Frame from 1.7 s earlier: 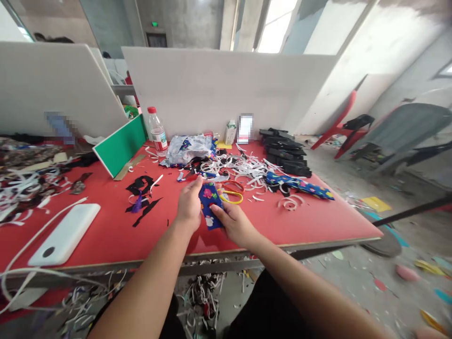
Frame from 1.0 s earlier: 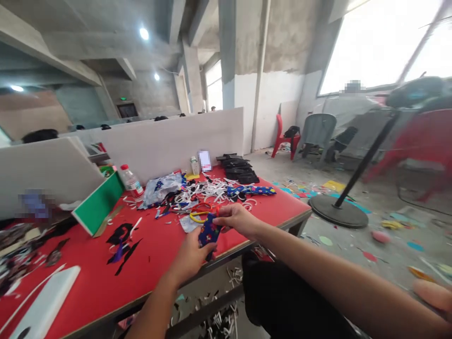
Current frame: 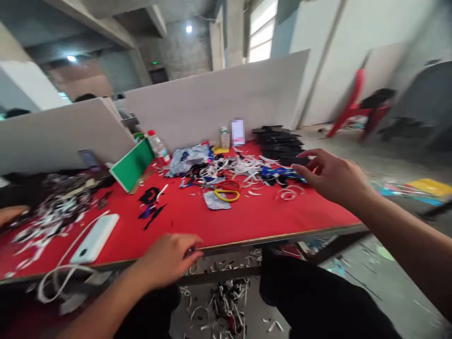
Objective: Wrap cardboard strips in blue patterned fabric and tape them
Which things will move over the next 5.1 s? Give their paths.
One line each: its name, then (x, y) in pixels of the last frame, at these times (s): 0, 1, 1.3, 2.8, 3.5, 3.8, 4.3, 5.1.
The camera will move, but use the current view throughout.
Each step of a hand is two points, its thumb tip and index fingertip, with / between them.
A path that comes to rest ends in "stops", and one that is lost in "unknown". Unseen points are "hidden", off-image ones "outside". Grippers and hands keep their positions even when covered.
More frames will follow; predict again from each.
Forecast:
two-tone cardboard strip: hidden hidden hidden (159, 147) (175, 170) (177, 181) (182, 182) (182, 182)
narrow brown cardboard strip: (136, 187) (136, 187) (136, 187) (136, 187) (136, 187) (136, 187) (137, 184) (139, 177)
left hand: (197, 251)/(201, 244) (173, 177)/(171, 169) (186, 164)/(184, 158) (159, 148)/(150, 148) (187, 170)/(185, 168) (177, 167)/(175, 167) (159, 175)/(155, 174) (145, 187)/(139, 183)
right hand: (287, 167)/(293, 159) (203, 220)/(202, 216) (199, 222)/(199, 217) (205, 226)/(206, 220) (211, 214)/(212, 199) (217, 208)/(218, 207) (220, 191)/(226, 199) (213, 200)/(211, 192)

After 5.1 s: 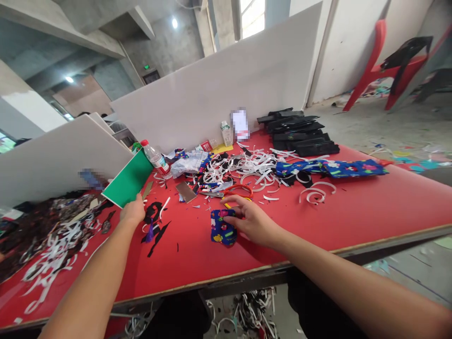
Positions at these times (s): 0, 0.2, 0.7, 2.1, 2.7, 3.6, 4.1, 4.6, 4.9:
blue patterned fabric piece: (223, 227) (218, 227) (225, 221) (230, 212) (231, 221) (233, 218) (229, 223) (232, 225) (233, 216)
narrow brown cardboard strip: (139, 193) (140, 191) (237, 248) (208, 227) (200, 223) stops
wide brown cardboard strip: (148, 190) (148, 190) (148, 190) (148, 190) (148, 190) (146, 175) (228, 248) (228, 248) (228, 241)
left hand: (148, 201)/(143, 198) (152, 195)/(147, 192) (232, 229)/(229, 220) (216, 220)/(214, 217) (205, 220)/(207, 217) (155, 177)/(151, 177) (235, 237)/(228, 224) (233, 235)/(227, 222) (232, 230)/(223, 219)
right hand: (223, 217)/(219, 205) (218, 223)/(218, 223) (225, 206)/(235, 208) (229, 214)/(229, 209) (224, 215)/(233, 216) (226, 212)/(230, 211) (226, 215)/(238, 206) (229, 215)/(235, 205) (231, 208)/(246, 212)

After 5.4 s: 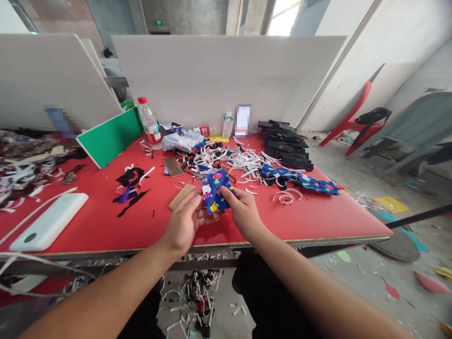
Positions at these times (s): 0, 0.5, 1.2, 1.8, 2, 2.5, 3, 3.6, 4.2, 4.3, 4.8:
blue patterned fabric piece: (215, 190) (208, 196) (208, 202) (208, 206) (209, 207) (208, 210) (208, 211) (210, 212) (211, 210) (214, 213) (199, 197)
wide brown cardboard strip: (210, 213) (205, 216) hidden hidden hidden hidden hidden hidden hidden hidden (221, 192)
left hand: (209, 193)/(211, 190) (214, 198)/(212, 195) (207, 192)/(207, 197) (205, 193)/(203, 204) (209, 196)/(207, 200) (206, 195)/(206, 200) (205, 194)/(207, 194) (205, 198)/(207, 196) (208, 203)/(201, 201) (215, 207)/(208, 209) (201, 193)/(198, 193)
right hand: (219, 186)/(222, 201) (211, 194)/(221, 196) (210, 198)/(210, 189) (211, 193)/(210, 194) (211, 194)/(213, 193) (210, 196)/(214, 193) (210, 194)/(216, 197) (209, 196)/(212, 200) (210, 194)/(214, 190) (209, 196)/(215, 185) (211, 203)/(210, 187)

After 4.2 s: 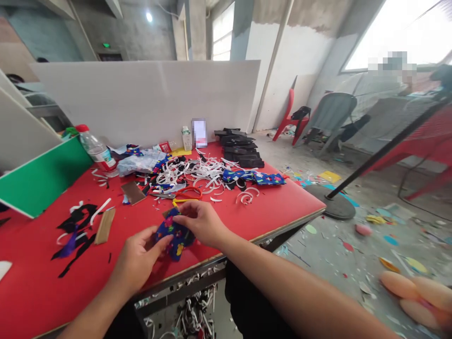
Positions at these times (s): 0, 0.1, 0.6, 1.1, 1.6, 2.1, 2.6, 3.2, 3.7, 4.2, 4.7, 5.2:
blue patterned fabric piece: (174, 235) (177, 238) (159, 226) (152, 226) (133, 226) (133, 226) (133, 226) (133, 226) (133, 226) (146, 224) (148, 235) (124, 222)
blue patterned fabric piece: hidden hidden (232, 177) (226, 174) (218, 164) (151, 233) (153, 235) (159, 242) (161, 236) (170, 239) (160, 232) (157, 221)
wide brown cardboard strip: hidden hidden (179, 214) (208, 185) (234, 159) (187, 215) (169, 233) (170, 242) (172, 240) (177, 235) (168, 233) (143, 225)
left hand: (167, 230)/(166, 227) (176, 231)/(174, 234) (159, 221)/(161, 219) (157, 246)/(154, 226) (163, 245)/(160, 218) (160, 222)/(165, 224) (162, 227)/(171, 220) (173, 232)/(175, 219) (179, 236)/(176, 224) (153, 228)/(151, 217) (149, 225)/(157, 223) (142, 223)/(144, 221)
right hand: (170, 219)/(175, 212) (169, 222)/(176, 207) (172, 229)/(172, 210) (229, 179)/(234, 168) (223, 165)/(227, 174) (176, 210)/(179, 220) (169, 233)/(178, 223) (166, 228)/(172, 222) (164, 234)/(171, 219) (169, 227)/(172, 217) (163, 228)/(173, 217) (160, 236)/(160, 227)

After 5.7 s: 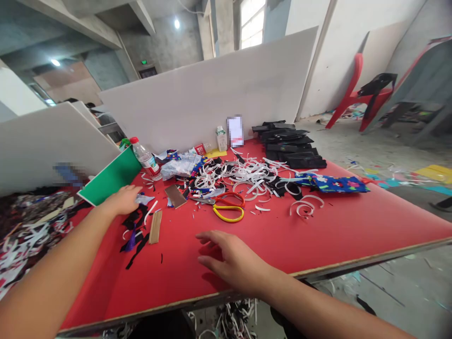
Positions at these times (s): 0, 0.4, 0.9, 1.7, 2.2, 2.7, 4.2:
blue patterned fabric piece: (147, 209) (133, 198) stops
two-tone cardboard strip: (175, 196) (173, 192) (164, 181) (203, 259) stops
wide brown cardboard strip: (150, 216) (127, 207) stops
white tape roll: hidden hidden hidden hidden (198, 221) (198, 226) (209, 231)
left hand: (147, 199)/(146, 191) (177, 201)/(178, 190) (159, 207)/(160, 183) (207, 231)/(202, 217) (195, 231)/(195, 230) (198, 237)/(192, 227) (209, 239)/(212, 234)
right hand: (199, 260)/(194, 239) (217, 232)/(215, 219) (252, 196)/(245, 194) (222, 208)/(220, 209) (200, 246)/(195, 231) (214, 229)/(203, 222) (217, 227)/(208, 222)

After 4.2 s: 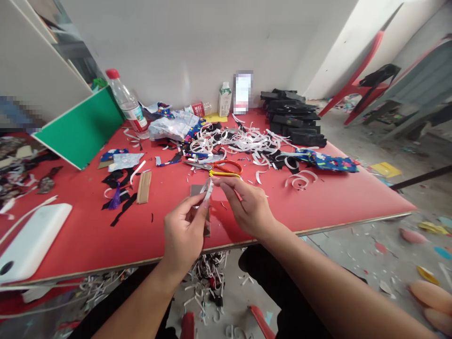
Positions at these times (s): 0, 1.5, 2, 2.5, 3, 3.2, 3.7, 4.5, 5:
two-tone cardboard strip: (200, 202) (194, 189) (185, 190) (207, 196) (208, 200) (208, 200) (207, 200) (203, 206) (203, 204)
white tape roll: (208, 192) (228, 201) (229, 220) (225, 209) (228, 215) (228, 215) (226, 213) (227, 214) (239, 210)
left hand: (209, 200)/(211, 196) (183, 199)/(189, 177) (183, 187)/(176, 176) (206, 199)/(206, 186) (208, 199)/(219, 193) (209, 200)/(223, 195) (208, 198)/(219, 192) (199, 194)/(212, 195) (189, 188)/(198, 193)
right hand: (218, 189)/(208, 183) (223, 178)/(219, 176) (214, 196)/(213, 192) (211, 200)/(216, 172) (210, 196)/(213, 170) (210, 197)/(213, 169) (208, 195)/(213, 168) (210, 197)/(209, 176) (217, 190)/(217, 191)

